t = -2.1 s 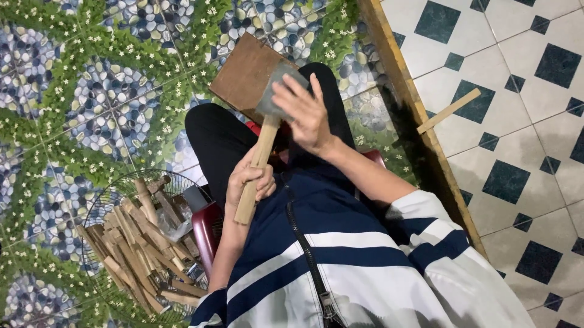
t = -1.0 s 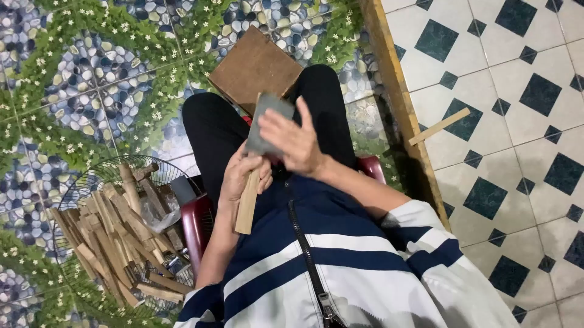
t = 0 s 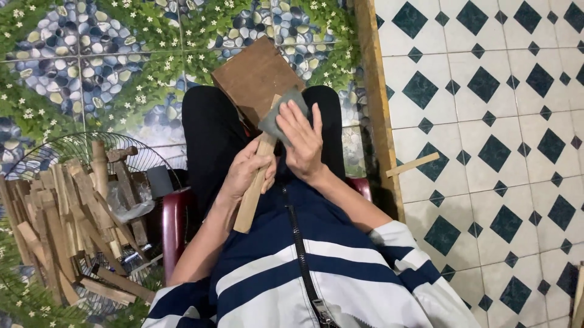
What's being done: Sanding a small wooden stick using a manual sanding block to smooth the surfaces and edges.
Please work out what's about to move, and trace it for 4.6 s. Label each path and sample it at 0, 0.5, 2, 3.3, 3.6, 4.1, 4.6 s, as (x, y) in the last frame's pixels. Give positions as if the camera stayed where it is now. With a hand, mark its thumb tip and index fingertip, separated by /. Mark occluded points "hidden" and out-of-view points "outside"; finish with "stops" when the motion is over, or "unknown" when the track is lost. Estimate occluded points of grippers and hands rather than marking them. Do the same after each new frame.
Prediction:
grey sanding block: (285, 116) (288, 109) (289, 103) (285, 119) (292, 110) (292, 111) (289, 115)
left hand: (270, 156)/(277, 133) (270, 157)/(278, 131) (277, 162)/(282, 135) stops
right hand: (286, 135)/(275, 117) (286, 129)/(279, 113) (291, 124)/(279, 107) (285, 136)/(274, 123) (289, 129)/(280, 114) stops

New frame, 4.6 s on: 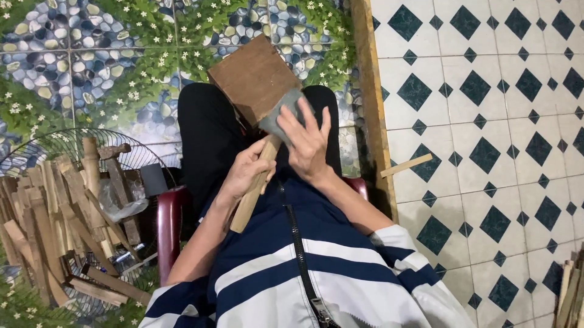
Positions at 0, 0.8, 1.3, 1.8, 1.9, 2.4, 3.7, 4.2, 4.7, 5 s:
grey sanding block: (286, 116) (287, 104) (284, 106) (285, 106) (282, 113) (281, 119) (291, 102) (289, 103) (289, 103) (283, 124)
left hand: (274, 162)/(279, 136) (272, 160)/(275, 131) (269, 157)/(272, 129) (268, 154)/(272, 128) (266, 152)/(271, 128) (265, 149)/(275, 133) (268, 153)/(278, 134) (270, 156)/(277, 134) stops
right hand: (285, 133)/(276, 119) (284, 122)/(279, 105) (280, 124)/(276, 107) (280, 123)/(278, 106) (278, 131)/(274, 115) (277, 138)/(274, 120) (289, 121)/(283, 103) (287, 124)/(282, 107) (288, 123)/(282, 106) (283, 142)/(276, 127)

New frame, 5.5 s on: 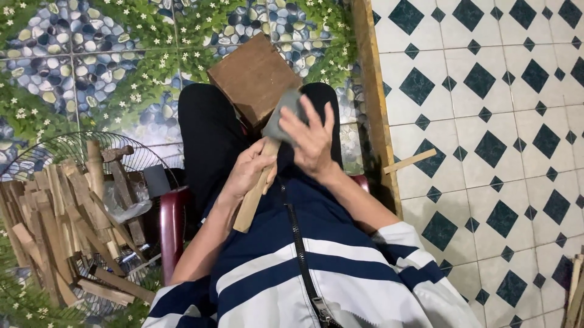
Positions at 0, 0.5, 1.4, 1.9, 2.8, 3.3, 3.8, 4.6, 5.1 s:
grey sanding block: (286, 117) (286, 115) (285, 123) (284, 127) (285, 138) (283, 132) (281, 132) (282, 122) (283, 119)
left hand: (275, 156)/(282, 139) (276, 159)/(282, 142) (279, 164)/(283, 142) (277, 164)/(281, 156) (278, 168)/(280, 163) (277, 169)/(282, 154) (276, 166)/(279, 158) (273, 164)/(279, 139) (273, 163)/(277, 136)
right hand: (288, 137)/(278, 121) (288, 133)/(277, 120) (288, 137)/(275, 127) (292, 148)/(275, 133) (291, 171)/(276, 137) (291, 163)/(275, 135) (292, 148)/(273, 134) (293, 136)/(277, 124) (292, 137)/(276, 122)

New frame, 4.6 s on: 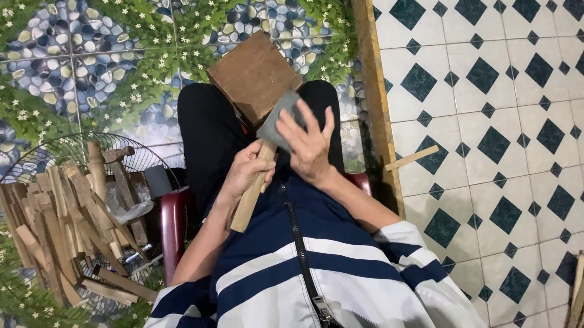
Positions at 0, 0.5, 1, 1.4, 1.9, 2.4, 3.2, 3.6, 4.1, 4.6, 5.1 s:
grey sanding block: (282, 121) (282, 118) (283, 115) (285, 107) (290, 107) (305, 85) (287, 135) (288, 139) (288, 134) (284, 130) (290, 122)
left hand: (274, 163)/(279, 138) (273, 162)/(277, 135) (274, 162)/(278, 136) (273, 162)/(278, 137) (275, 162)/(280, 135) (276, 163)/(282, 136) (264, 149)/(278, 130) (262, 150)/(276, 133) (257, 147)/(273, 138) (256, 139)/(264, 157) (256, 140)/(279, 137)
right hand: (293, 135)/(276, 123) (292, 136)/(276, 121) (294, 132)/(276, 119) (295, 126)/(278, 111) (300, 123)/(283, 110) (313, 105)/(308, 93) (290, 164)/(272, 142) (293, 171)/(273, 146) (296, 175)/(274, 144) (291, 167)/(269, 140) (291, 154)/(275, 130)

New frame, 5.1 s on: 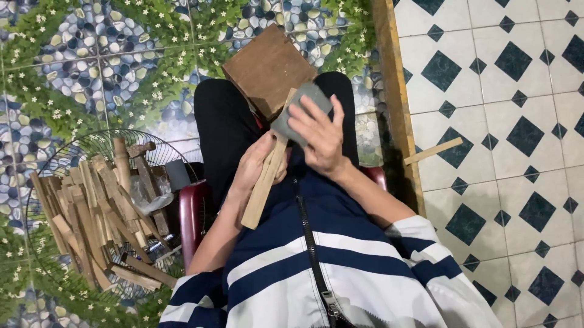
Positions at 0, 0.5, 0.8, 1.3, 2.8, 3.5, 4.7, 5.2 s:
left hand: (268, 133)/(291, 129) (262, 131)/(290, 154) (260, 137)/(286, 151) (267, 136)/(287, 146) (276, 154)/(285, 127) (281, 157)/(286, 128) (275, 154)/(277, 127) (276, 154)/(281, 123)
right hand: (302, 147)/(286, 122) (301, 148)/(284, 123) (301, 149)/(278, 130) (304, 136)/(285, 121) (300, 153)/(283, 130) (294, 133)/(283, 108) (287, 145)/(277, 117) (307, 146)/(286, 121)

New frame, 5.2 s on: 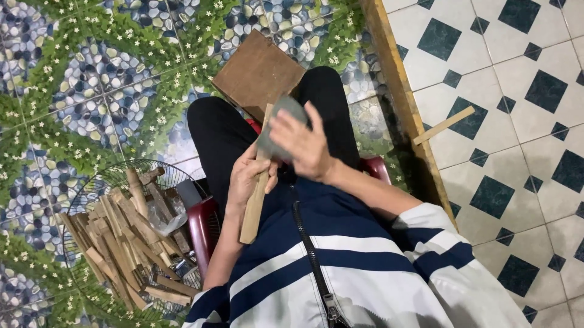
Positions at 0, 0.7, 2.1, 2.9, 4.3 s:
grey sanding block: (281, 128) (281, 129) (284, 95) (274, 122) (263, 161)
left hand: (270, 163)/(270, 131) (266, 160)/(267, 129) (270, 158)/(273, 131) (255, 148)/(270, 136) (254, 149)/(272, 154)
right hand: (294, 151)/(270, 130) (292, 154)/(270, 132) (292, 108)/(284, 92) (287, 149)/(261, 132) (288, 192)/(250, 170)

